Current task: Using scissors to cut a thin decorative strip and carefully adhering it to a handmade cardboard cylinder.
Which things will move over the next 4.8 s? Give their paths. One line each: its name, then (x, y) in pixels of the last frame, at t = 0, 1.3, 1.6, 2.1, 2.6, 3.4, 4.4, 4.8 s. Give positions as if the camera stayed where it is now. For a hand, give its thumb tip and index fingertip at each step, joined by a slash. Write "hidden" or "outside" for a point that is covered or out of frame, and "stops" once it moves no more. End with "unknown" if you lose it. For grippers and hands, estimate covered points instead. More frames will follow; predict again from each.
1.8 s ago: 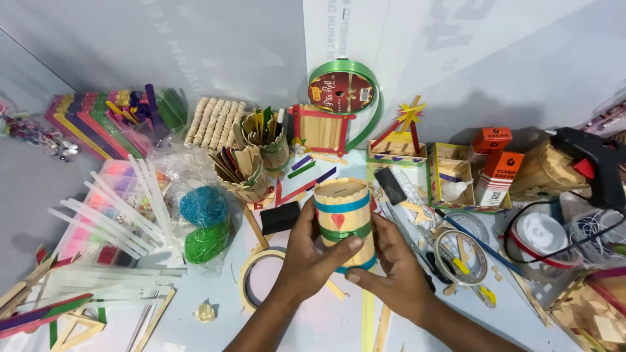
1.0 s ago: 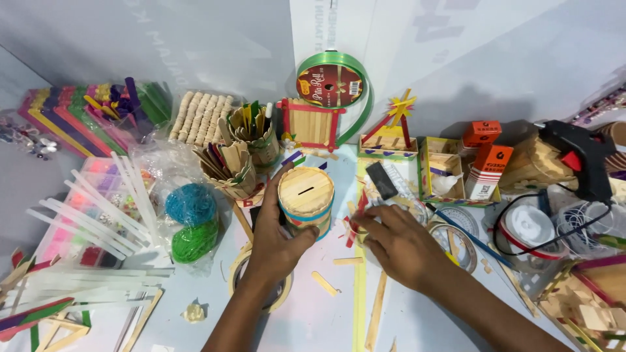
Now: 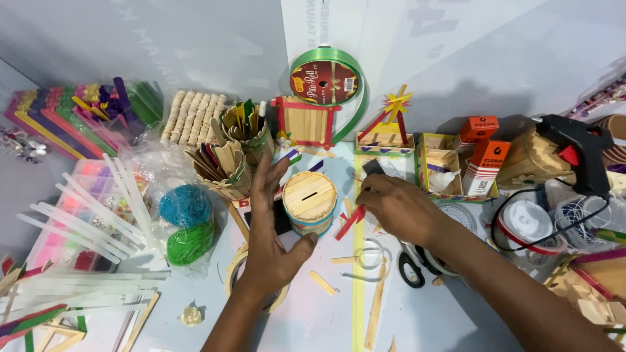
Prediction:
thin red strip: (348, 225) (342, 243) (346, 242) (350, 243) (356, 248) (358, 249) (360, 254) (363, 261)
black-handled scissors: (409, 256) (401, 238) (402, 237) (403, 239) (404, 265) (379, 272) (379, 273) (382, 278)
left hand: (312, 231)/(266, 156) (340, 246)/(357, 238) (344, 247)/(354, 246) (348, 250)/(356, 246) (363, 257)/(363, 248) (366, 257)/(363, 251) (366, 263)/(362, 257) (368, 270)/(365, 264)
right hand: (367, 205)/(362, 205) (406, 270)/(397, 240) (404, 263)/(408, 243) (404, 264)/(407, 237) (401, 293)/(391, 256) (379, 307)/(368, 273) (379, 308)/(370, 283) (386, 312)/(373, 284)

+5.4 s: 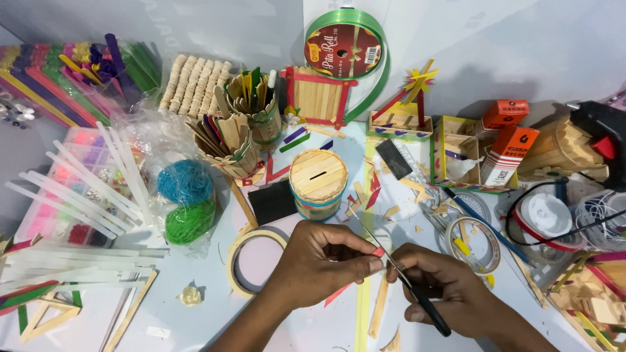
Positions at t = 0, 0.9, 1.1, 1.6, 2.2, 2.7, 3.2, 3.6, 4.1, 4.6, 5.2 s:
thin red strip: (377, 254) (380, 225) (360, 242) (348, 251) (347, 252) (348, 253) (346, 252) (343, 249) (341, 244) (341, 243) (347, 247)
black-handled scissors: (399, 273) (428, 254) (405, 260) (399, 271) (399, 271) (402, 273) (402, 276) (404, 276) (412, 268) (402, 271) (402, 271)
left hand: (381, 264)/(378, 257) (368, 254)/(367, 201) (390, 252)/(392, 236) (385, 246)/(388, 258) (383, 247)/(387, 254) (386, 247)/(385, 264) (384, 248)/(381, 271) (383, 252)/(381, 264) (379, 245)/(379, 246) (376, 246)/(379, 232) (375, 248)/(385, 235)
right hand: (404, 312)/(390, 281) (418, 285)/(408, 251) (398, 303)/(392, 263) (397, 310)/(383, 269) (398, 309)/(383, 270) (403, 316)/(385, 276) (399, 315)/(391, 283) (402, 322)/(395, 288) (401, 299)/(395, 275) (397, 303)/(388, 280) (398, 309)/(389, 280)

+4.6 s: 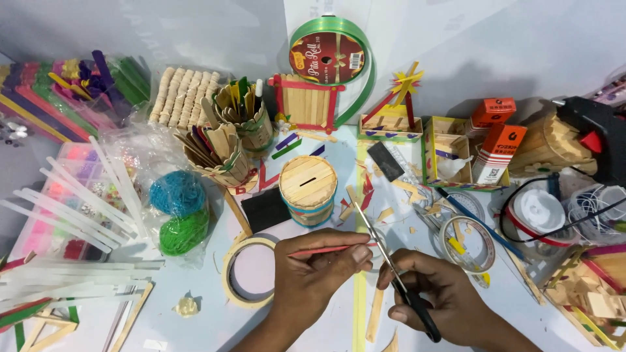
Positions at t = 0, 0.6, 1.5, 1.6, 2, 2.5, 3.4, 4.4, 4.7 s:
left hand: (365, 251)/(369, 237) (365, 253)/(375, 240) (369, 251)/(374, 241) (369, 250)/(373, 239) (368, 247)/(374, 240) (370, 249)/(376, 243) (372, 254)/(375, 249) (366, 243)/(368, 234) (368, 244)/(371, 235)
right hand: (390, 307)/(382, 284) (392, 313)/(382, 284) (390, 310)/(379, 281) (389, 310)/(378, 277) (385, 310)/(375, 281) (387, 309)/(383, 286) (393, 313)/(396, 293) (389, 300)/(392, 276) (379, 313)/(383, 286)

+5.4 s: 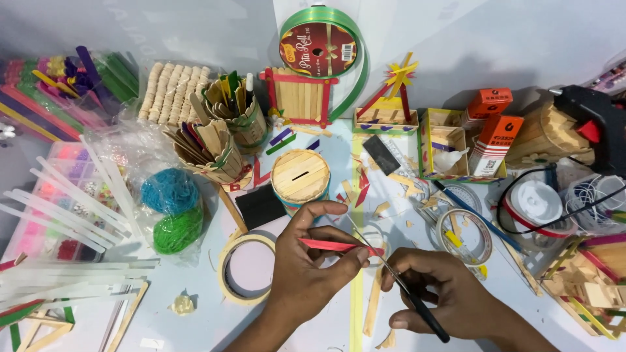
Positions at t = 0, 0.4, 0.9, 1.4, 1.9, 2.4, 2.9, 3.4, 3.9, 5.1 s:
thin red strip: (340, 246) (340, 248) (347, 250) (385, 254) (383, 257) stops
black-handled scissors: (397, 277) (397, 277) (399, 274) (405, 266) (401, 264) (400, 263) (402, 264) (406, 269) (408, 272) (415, 272)
left hand: (367, 252)/(349, 214) (370, 254)/(352, 216) (370, 250)/(361, 245) (384, 263)/(384, 239) (389, 262)/(385, 236) (389, 263)/(386, 236) (388, 264)/(386, 237) (387, 267)/(384, 238) (384, 268)/(385, 243) (380, 265)/(384, 240)
right hand: (392, 316)/(387, 288) (392, 319)/(387, 288) (392, 319)/(388, 287) (391, 300)/(390, 271) (387, 300)/(387, 272) (386, 298)/(387, 272) (387, 302)/(386, 273) (390, 306)/(396, 278) (391, 307)/(400, 283) (396, 303)/(404, 281)

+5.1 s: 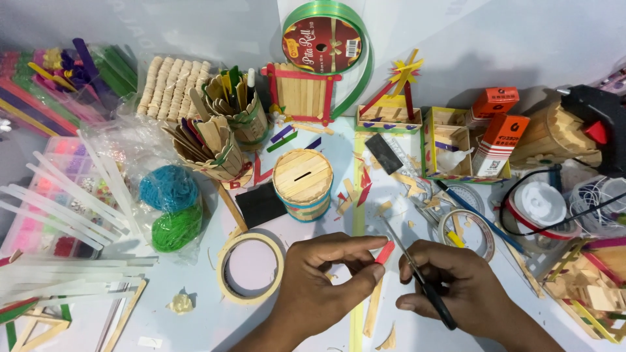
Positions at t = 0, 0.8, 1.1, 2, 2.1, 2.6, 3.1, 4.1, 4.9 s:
thin red strip: (381, 259) (344, 246) (371, 238) (346, 229) (342, 234) (327, 225) (329, 225) (334, 228) (333, 229)
black-handled scissors: (417, 273) (436, 240) (429, 233) (427, 230) (419, 235) (385, 275) (381, 273) stops
left hand: (382, 267)/(386, 241) (355, 243)/(364, 233) (359, 242)/(365, 234) (351, 243)/(344, 239) (359, 243)/(360, 248) (345, 233)/(354, 236) (349, 232)/(356, 244) (351, 237)/(357, 247) (350, 236)/(355, 249)
right hand: (398, 305)/(406, 282) (408, 259)/(418, 247) (396, 246)/(408, 237) (391, 247)/(408, 237) (384, 252)/(400, 241) (362, 302)/(368, 281) (363, 303)/(366, 280) (363, 304)/(373, 285) (363, 299)/(377, 287)

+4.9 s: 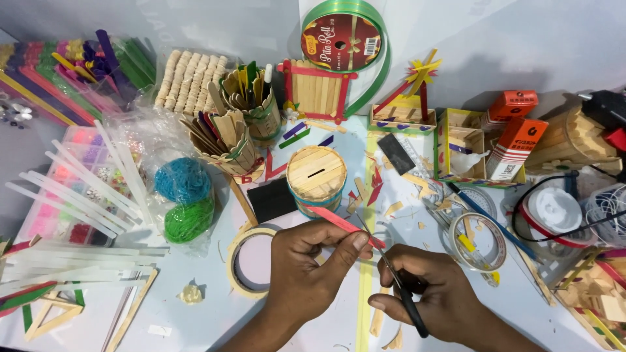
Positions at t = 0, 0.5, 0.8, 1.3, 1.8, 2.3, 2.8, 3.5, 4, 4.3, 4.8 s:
thin red strip: (346, 227) (349, 229) (352, 229) (348, 229) (343, 229) (346, 229) (295, 220) (254, 203) (254, 202) (257, 203) (262, 204)
black-handled scissors: (393, 274) (394, 275) (394, 274) (390, 274) (391, 243) (390, 260) stops
small black sanding block: (396, 154) (396, 154) (396, 154) (396, 154) (396, 154) (396, 154) (396, 154) (396, 154) (394, 155) (388, 159) (380, 165)
left hand: (363, 235)/(367, 248) (367, 240)/(370, 247) (372, 241)/(372, 247) (371, 242)/(371, 250) (365, 244)/(359, 262) (367, 244)/(362, 260) (319, 231)/(318, 248) (273, 211)/(284, 222) (275, 211)/(286, 222) (276, 211)/(287, 222) (281, 212)/(290, 220)
right hand: (374, 298)/(387, 287) (370, 301)/(382, 286) (371, 299)/(391, 288) (365, 299)/(387, 290) (375, 270)/(406, 250) (414, 223)/(407, 228) (439, 155)/(432, 172) (436, 156)/(437, 162) (446, 158)/(440, 169) (419, 160)/(409, 167) (416, 166)/(412, 172)

